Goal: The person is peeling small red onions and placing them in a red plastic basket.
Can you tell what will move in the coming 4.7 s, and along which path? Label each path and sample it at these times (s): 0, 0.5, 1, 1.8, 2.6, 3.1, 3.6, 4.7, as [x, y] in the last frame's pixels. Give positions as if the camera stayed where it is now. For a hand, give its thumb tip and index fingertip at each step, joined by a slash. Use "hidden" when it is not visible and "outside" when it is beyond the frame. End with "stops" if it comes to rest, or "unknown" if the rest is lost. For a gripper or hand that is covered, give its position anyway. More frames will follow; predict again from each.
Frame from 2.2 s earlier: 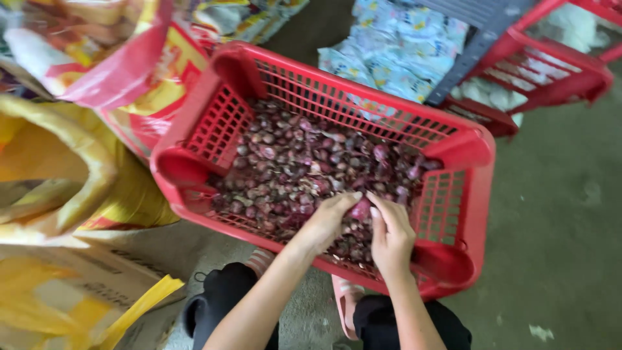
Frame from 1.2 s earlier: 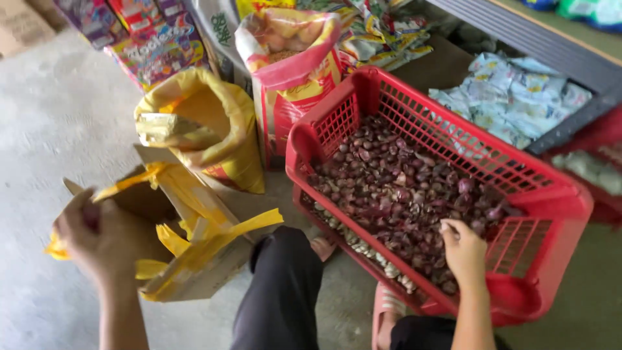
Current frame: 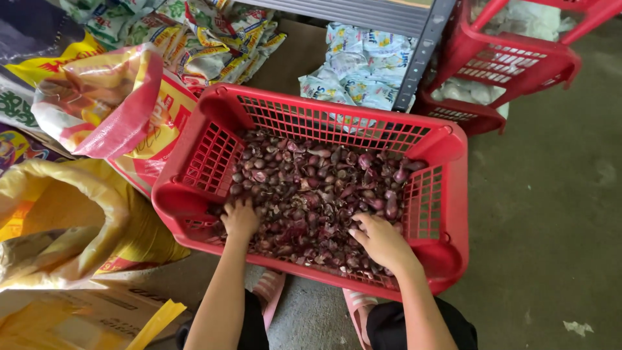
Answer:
left hand: [258, 210]/[248, 201] [258, 211]/[259, 208] [265, 209]/[262, 202] [265, 199]/[256, 193] [267, 206]/[267, 195] [341, 225]/[342, 211] [343, 213]/[347, 204] [338, 211]/[342, 204]
right hand: [353, 233]/[353, 220] [350, 241]/[351, 228] [351, 243]/[349, 231] [350, 241]/[350, 229] [352, 241]/[351, 227] [347, 223]/[346, 200] [345, 226]/[362, 210] [346, 221]/[357, 204]

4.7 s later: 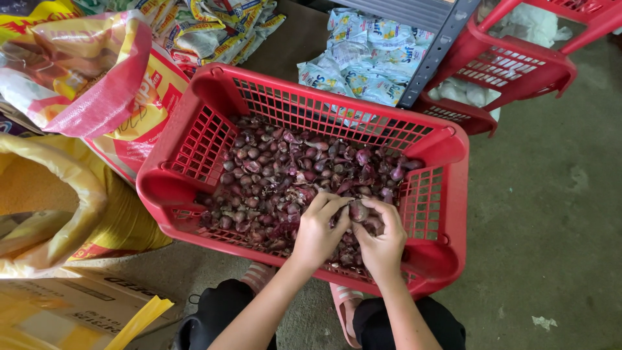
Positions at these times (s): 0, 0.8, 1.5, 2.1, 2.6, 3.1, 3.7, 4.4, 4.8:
small red onion: [358, 210] [371, 211] [368, 208] [363, 205] [361, 205] [362, 210] [364, 207] stops
right hand: [351, 218]/[365, 201] [384, 204]/[366, 196] [383, 201]/[366, 193] [380, 203]/[365, 192] [377, 204]/[364, 192] [371, 205]/[360, 191] [372, 207]/[364, 193] [372, 212]/[367, 194] [364, 211]/[372, 197]

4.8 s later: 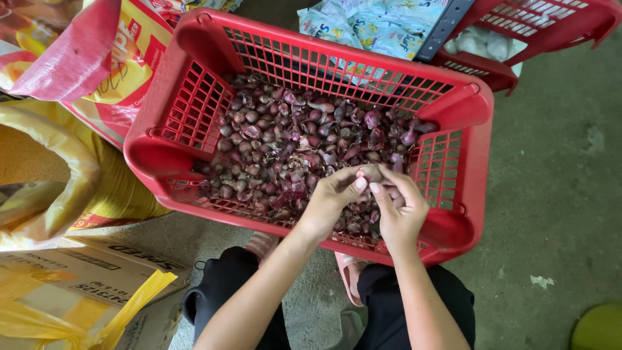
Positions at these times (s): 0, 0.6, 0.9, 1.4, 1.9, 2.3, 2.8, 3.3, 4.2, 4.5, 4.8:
left hand: [365, 179]/[371, 167] [365, 186]/[364, 172] [365, 188]/[361, 176] [359, 179]/[362, 161] [365, 185]/[362, 164] [369, 189]/[362, 167] [359, 186]/[357, 167] stops
right hand: [372, 182]/[382, 167] [375, 182]/[374, 173] [378, 181]/[375, 174] [392, 174]/[390, 168] [377, 177]/[373, 168] [381, 174]/[377, 173] [376, 174]/[371, 162] [374, 174]/[370, 171] [376, 177]/[372, 167] [378, 176]/[374, 169] [379, 174]/[375, 172]

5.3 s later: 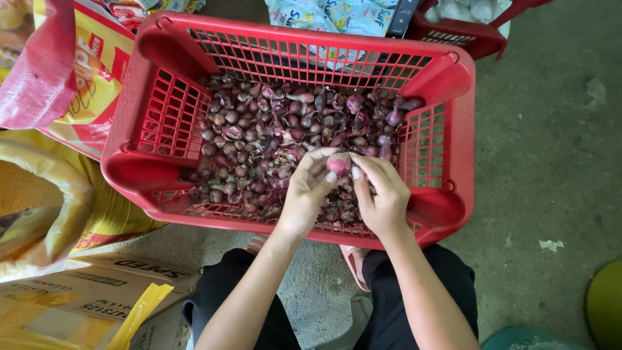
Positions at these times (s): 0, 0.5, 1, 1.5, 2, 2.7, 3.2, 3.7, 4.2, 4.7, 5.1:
small red onion: [338, 165] [338, 167] [342, 173] [340, 168] [343, 171] [342, 172] [340, 179] [334, 170] [340, 174] [335, 168] [340, 171]
left hand: [335, 172]/[334, 149] [339, 176]/[334, 155] [337, 178]/[339, 158] [338, 175]/[332, 155] [340, 177]/[332, 157] [336, 172]/[334, 159] [329, 172]/[343, 161] [336, 171]/[338, 155] [336, 173]/[340, 157] [348, 184]/[338, 152] [349, 186]/[340, 155]
right hand: [357, 166]/[351, 156] [357, 166]/[351, 161] [371, 156]/[368, 151] [356, 166]/[351, 154] [369, 159]/[363, 156] [361, 164]/[358, 163] [368, 158]/[364, 154] [351, 170]/[346, 165] [369, 155]/[363, 155] [351, 173]/[345, 157] [359, 168]/[350, 161]

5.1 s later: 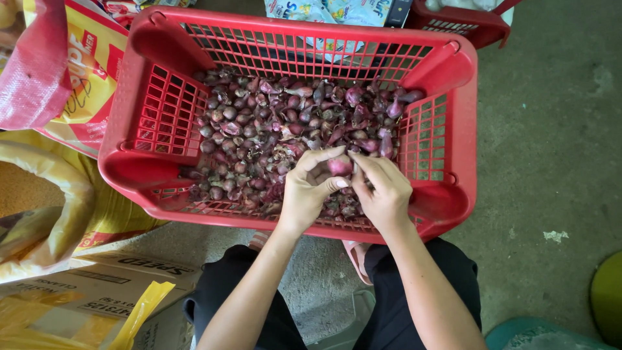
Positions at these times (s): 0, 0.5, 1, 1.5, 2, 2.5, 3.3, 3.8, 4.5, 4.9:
small red onion: [340, 165] [344, 171] [336, 163] [340, 167] [334, 172] [298, 166] hidden hidden hidden hidden
left hand: [349, 181]/[340, 148] [340, 177]/[344, 153] [344, 177]/[334, 149] [348, 178]/[337, 150] [323, 166]/[335, 153] [290, 149]/[307, 146] outside [228, 150]/[206, 133] [219, 151]/[207, 136] [230, 148]/[214, 145]
right hand: [359, 162]/[351, 155] [374, 148]/[368, 140] [349, 168]/[345, 155] [363, 160]/[355, 153] [371, 153]/[365, 141] [360, 152]/[353, 146] [352, 171]/[352, 161] [353, 182]/[346, 172] [340, 193]/[339, 179] [344, 185]/[340, 170]

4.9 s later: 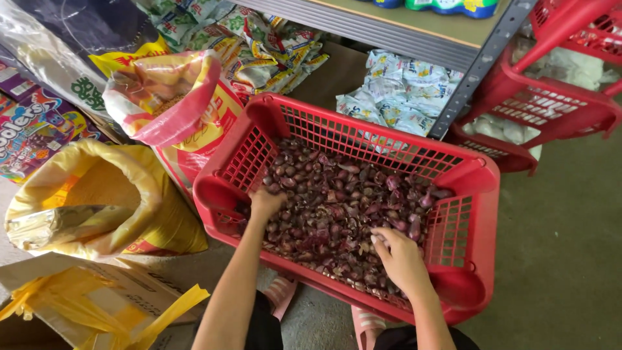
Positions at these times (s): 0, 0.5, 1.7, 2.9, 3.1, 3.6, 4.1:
left hand: [284, 199]/[271, 195] [352, 241]/[363, 218] [380, 241]/[372, 218] [361, 237]/[350, 222] [361, 242]/[349, 221] [349, 239]/[350, 217] [344, 231]/[349, 226]
right hand: [374, 241]/[372, 229] [368, 235]/[370, 215] [378, 225]/[375, 223] [380, 236]/[382, 225] [380, 236]/[382, 228] [369, 239]/[367, 224] [368, 235]/[369, 229]

